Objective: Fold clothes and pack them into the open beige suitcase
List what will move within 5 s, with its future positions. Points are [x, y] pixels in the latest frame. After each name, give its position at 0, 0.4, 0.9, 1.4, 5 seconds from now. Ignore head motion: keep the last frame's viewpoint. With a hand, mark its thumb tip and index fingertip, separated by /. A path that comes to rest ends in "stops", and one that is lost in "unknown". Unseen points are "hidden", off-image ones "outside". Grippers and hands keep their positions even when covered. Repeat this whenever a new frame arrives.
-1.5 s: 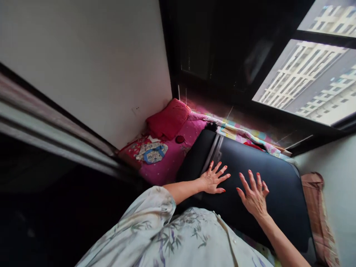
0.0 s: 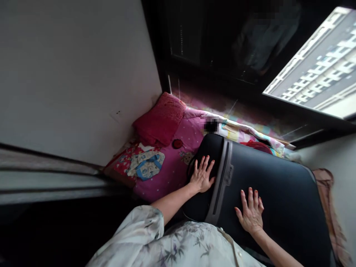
left hand: [214, 177]/[214, 160] [227, 177]/[225, 162] [231, 183]/[235, 168] [228, 179]/[233, 166] [192, 207]/[190, 216]
right hand: [237, 205]/[243, 192] [235, 203]/[241, 188] [254, 189]/[253, 177] [260, 182]/[261, 171] [311, 261]/[301, 256]

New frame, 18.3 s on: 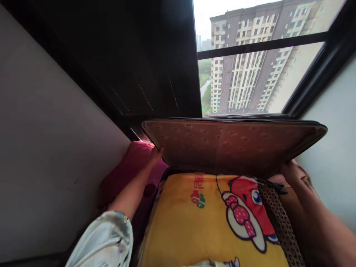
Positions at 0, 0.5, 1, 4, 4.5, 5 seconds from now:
dark suitcase with beige lining: [228, 172] [220, 173] [218, 176] [221, 184] stops
yellow cartoon blanket: [211, 220] [211, 220] [211, 220] outside [34, 250] [84, 221]
right hand: [278, 159]/[279, 158] [267, 156]/[266, 153] [267, 172]/[271, 168] outside/[161, 262] [71, 203]/[83, 193] [126, 224]/[127, 212]

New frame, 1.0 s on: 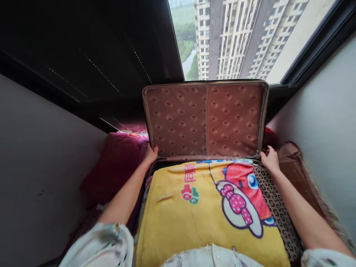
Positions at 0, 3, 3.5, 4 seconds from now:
dark suitcase with beige lining: [210, 159] [214, 169] stops
yellow cartoon blanket: [209, 211] outside outside [66, 230]
right hand: [261, 152]/[265, 146] outside [22, 231]/[40, 213] [113, 230]/[111, 217]

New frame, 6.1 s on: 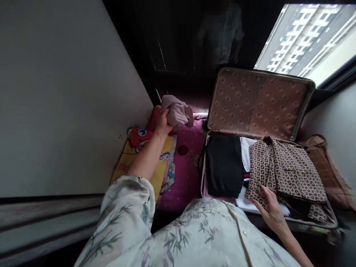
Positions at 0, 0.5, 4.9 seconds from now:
mauve garment: [177, 111] [188, 132] [202, 137]
folded black garment: [224, 165] [224, 165] [184, 175]
left hand: [170, 107]/[172, 108] [187, 136]/[183, 136] [181, 180]/[173, 173]
right hand: [256, 200]/[260, 185] [258, 209]/[261, 197] [284, 169]/[288, 161]

